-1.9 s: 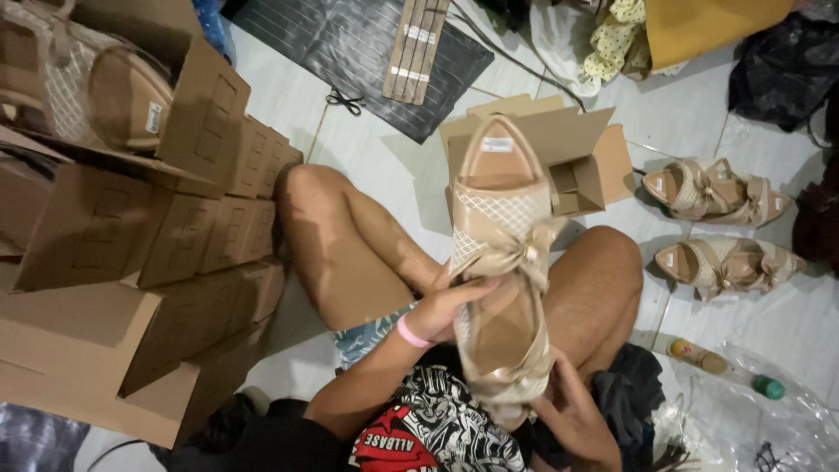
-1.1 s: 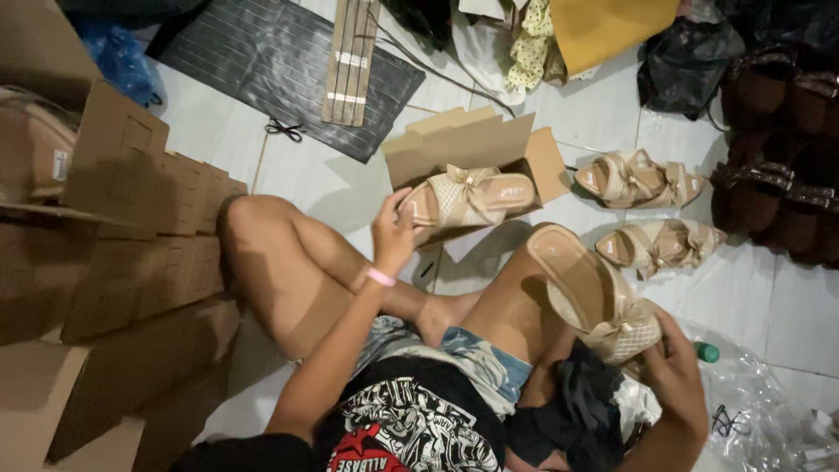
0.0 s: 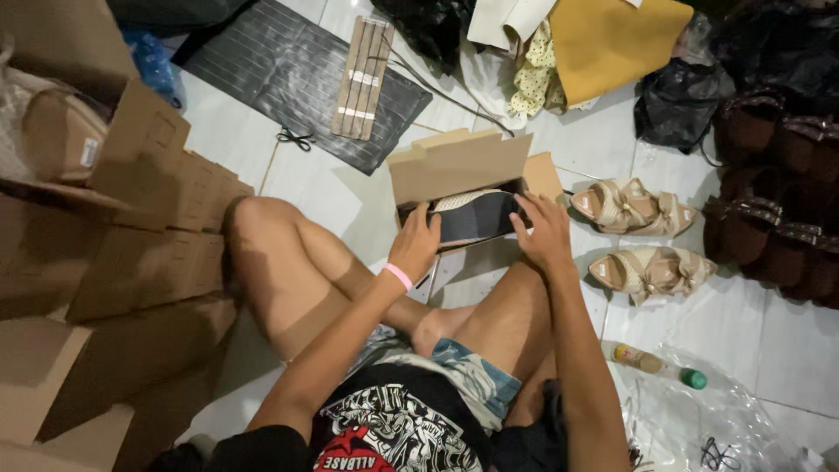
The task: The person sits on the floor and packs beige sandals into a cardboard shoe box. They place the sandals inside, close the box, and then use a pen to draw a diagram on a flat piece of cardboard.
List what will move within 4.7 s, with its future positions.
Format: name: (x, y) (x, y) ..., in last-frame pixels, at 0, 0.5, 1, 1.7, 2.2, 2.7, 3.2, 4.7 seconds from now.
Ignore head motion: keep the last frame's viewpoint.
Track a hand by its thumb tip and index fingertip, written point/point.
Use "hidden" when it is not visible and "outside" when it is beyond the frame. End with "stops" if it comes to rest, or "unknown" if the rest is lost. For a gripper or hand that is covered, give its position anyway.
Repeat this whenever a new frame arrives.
beige sandal with bow: (475, 216) (453, 199) (453, 199) (453, 199) (453, 199) (453, 199) hidden hidden
cardboard shoe box: (461, 187) (461, 187) (464, 173) (462, 171) (456, 171) (448, 171) (445, 199) (223, 294)
left hand: (428, 235)/(434, 214) (419, 233)/(406, 209) (396, 216)/(395, 177) (409, 234)/(389, 174) (413, 224)/(390, 178) (413, 223)/(391, 172) (412, 231)/(423, 210) (348, 259)/(288, 229)
right hand: (512, 218)/(515, 199) (527, 204)/(529, 186) (515, 230)/(520, 190) (505, 231)/(516, 190) (488, 225)/(497, 187) (434, 152)/(431, 104) (479, 240)/(458, 216) (404, 312)/(426, 244)

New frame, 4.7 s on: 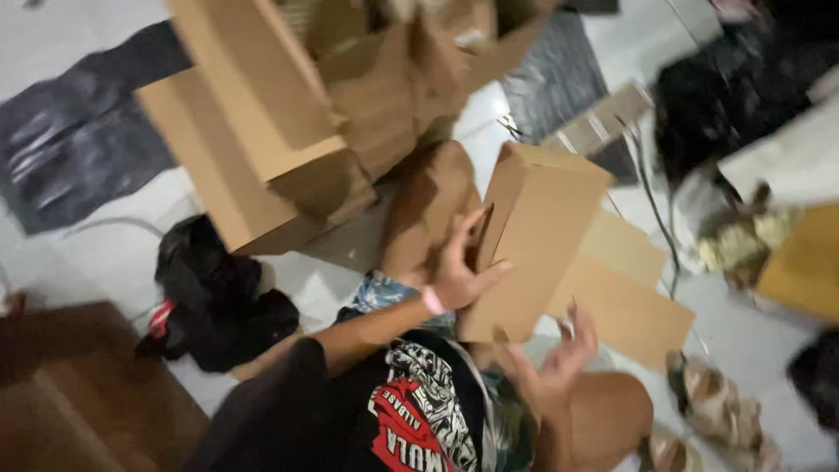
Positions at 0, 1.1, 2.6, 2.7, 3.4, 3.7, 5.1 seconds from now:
cardboard shoe box: hidden hidden (617, 322) (620, 318) (600, 335) (605, 342) (550, 324)
left hand: (511, 268)/(485, 207) (178, 211)/(132, 180) (492, 374)/(562, 335) (496, 378)/(564, 335) (516, 383)/(593, 349) (530, 358)/(597, 334) (587, 310)/(614, 310)
right hand: (512, 344)/(579, 313) (443, 419)/(447, 395) (572, 368)/(579, 342) (575, 366)/(576, 344) (619, 382)/(628, 365) (620, 378)/(641, 358) (588, 384)/(599, 370)

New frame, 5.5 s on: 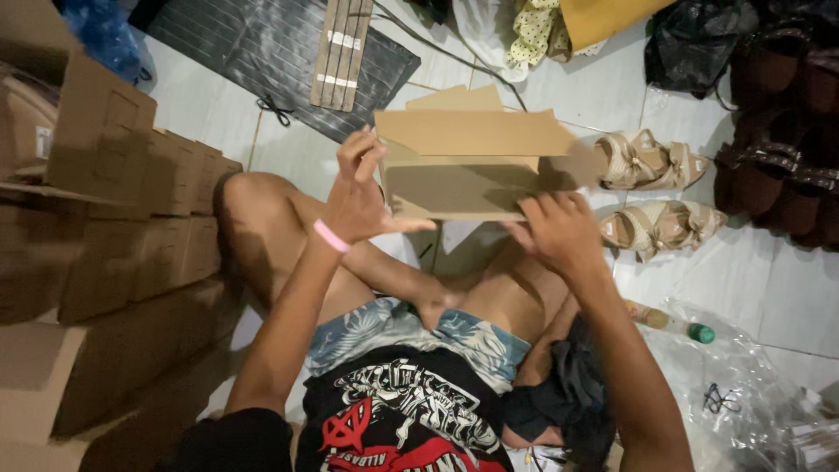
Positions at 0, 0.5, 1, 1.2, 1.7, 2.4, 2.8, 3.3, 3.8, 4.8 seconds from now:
cardboard shoe box: (465, 170) (456, 180) (449, 181) (451, 186) (465, 190) (455, 167) (473, 183) (474, 176) stops
beige sandal with bow: (638, 229) (638, 229) (638, 229) (638, 229) (638, 229) (638, 229) (638, 229) (638, 229) (596, 251) (535, 311)
beige sandal with bow: (695, 224) (695, 224) (695, 224) (695, 224) (695, 224) (695, 224) (695, 224) (695, 224) (647, 219) (426, 209)
left hand: (430, 224)/(381, 145) (407, 180)/(415, 159) (403, 178)/(413, 171) (399, 183)/(415, 179) (417, 194)/(407, 183) (365, 130)/(370, 116) (377, 139)/(377, 132) (363, 167)/(355, 158) (544, 267)/(544, 176) (454, 185)/(485, 179)
right hand: (516, 227)/(526, 212) (468, 178)/(482, 167) (489, 206)/(490, 191) (483, 209)/(487, 195) (510, 180)/(520, 161) (491, 212)/(508, 196) (512, 211)/(554, 183) (632, 214)/(635, 208) (579, 274)/(588, 266) (583, 329)/(594, 331)

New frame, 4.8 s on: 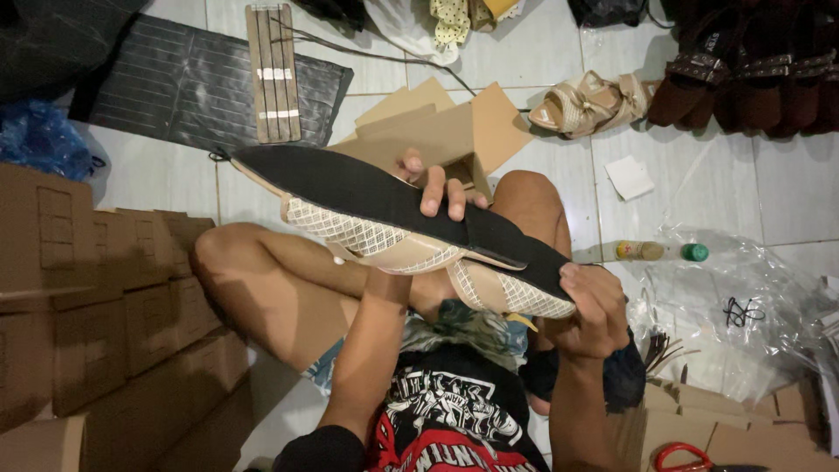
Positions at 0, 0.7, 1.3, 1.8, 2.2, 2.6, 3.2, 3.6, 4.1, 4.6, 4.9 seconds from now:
beige sandal with bow: (514, 278) (512, 291) (594, 300) (543, 283) (479, 265) (461, 269) (451, 278) (445, 281) (441, 285) (437, 274) (439, 269)
beige sandal with bow: (374, 210) (363, 224) (354, 214) (421, 286) (392, 296) stops
left hand: (391, 179)/(417, 165) (380, 195)/(405, 184) (354, 197)/(374, 181) (435, 280)/(417, 219) (496, 321)/(426, 212) (514, 311)/(447, 230) (509, 329)/(454, 237) (506, 330)/(447, 237) (502, 329)/(449, 251) (496, 322)/(443, 234) (481, 304)/(446, 234)
right hand: (558, 282)/(569, 281) (542, 302)/(566, 296) (645, 362)/(671, 334) (585, 338)/(629, 328) (530, 336)/(561, 312) (514, 327)/(545, 313) (507, 345)/(541, 330) (503, 349)/(540, 330) (497, 351)/(540, 327) (506, 352)/(526, 332) (501, 333)/(501, 320)

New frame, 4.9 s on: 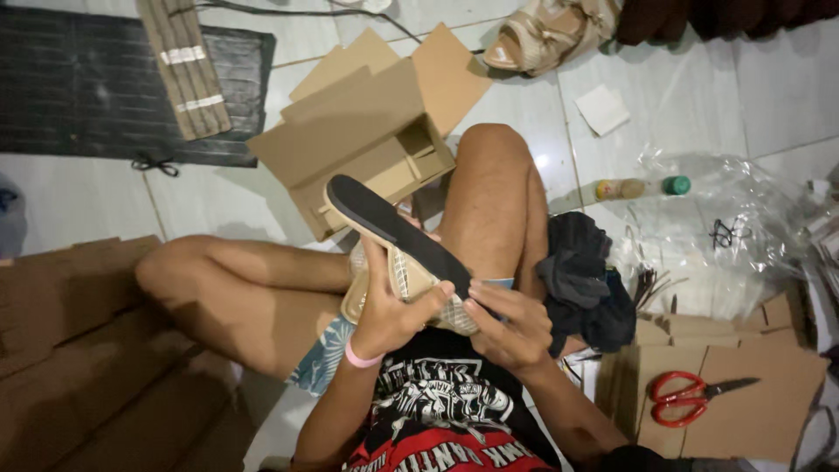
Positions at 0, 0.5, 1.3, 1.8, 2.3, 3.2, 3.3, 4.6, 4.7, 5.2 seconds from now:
beige sandal with bow: (404, 252) (433, 253) (438, 255) (430, 261) (426, 286) (436, 298) (432, 299) (401, 274) (411, 259) (463, 302)
small blue lighter: hidden hidden (615, 284) (558, 294) (496, 303) (495, 295) (491, 290) (502, 277) (555, 254) (573, 274)
left hand: (447, 290)/(399, 219) (451, 275)/(414, 212) (470, 297)/(425, 216) (473, 303)/(419, 233) (468, 301)/(413, 250) (467, 300)/(387, 264) (469, 307)/(386, 263) (464, 313)/(408, 244) (454, 304)/(387, 232) (471, 319)/(475, 313)
right hand: (476, 313)/(472, 303) (483, 319)/(482, 282) (604, 273)/(616, 268) (572, 272)/(548, 293) (506, 285)/(498, 319) (499, 275)/(506, 316) (494, 269)/(502, 308) (525, 260)/(522, 291) (565, 255)/(558, 271) (533, 306)/(537, 292)

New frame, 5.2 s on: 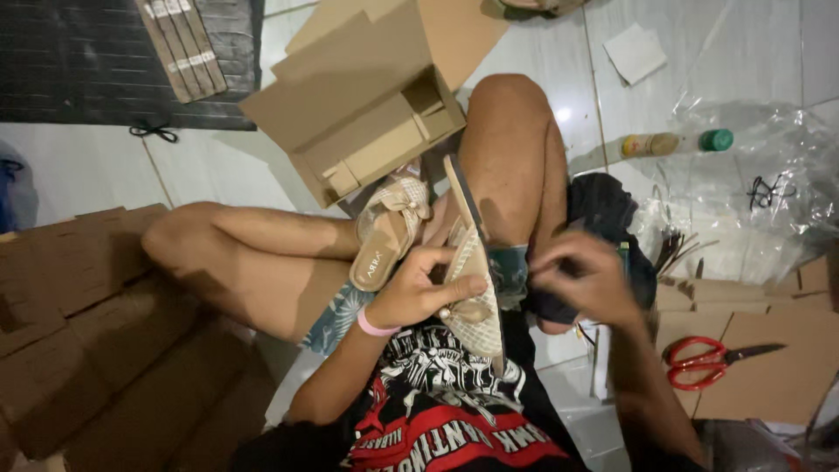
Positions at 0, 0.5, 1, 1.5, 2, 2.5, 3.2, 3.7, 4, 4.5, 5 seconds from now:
beige sandal with bow: (472, 271) (465, 329) (466, 342) (462, 340) (467, 341) (471, 342) (478, 347) (475, 346) (472, 345) (467, 342) (459, 331)
small blue lighter: (592, 239) (616, 266) stops
left hand: (480, 290)/(484, 283) (448, 345)/(462, 315) (480, 378)/(458, 312) (471, 387)/(461, 310) (484, 390)/(470, 306) (480, 376)/(459, 317) (487, 389)/(469, 321) (486, 403)/(477, 316) (478, 411)/(466, 317) (477, 410)/(468, 308) (471, 354)/(457, 291)
right hand: (547, 273)/(551, 258) (493, 362)/(498, 337) (497, 386)/(509, 365) (495, 394)/(501, 371) (497, 397)/(507, 379) (498, 389)/(505, 368) (498, 395)/(509, 375) (501, 408)/(527, 373) (491, 406)/(519, 366) (493, 416)/(512, 365) (486, 368)/(497, 342)

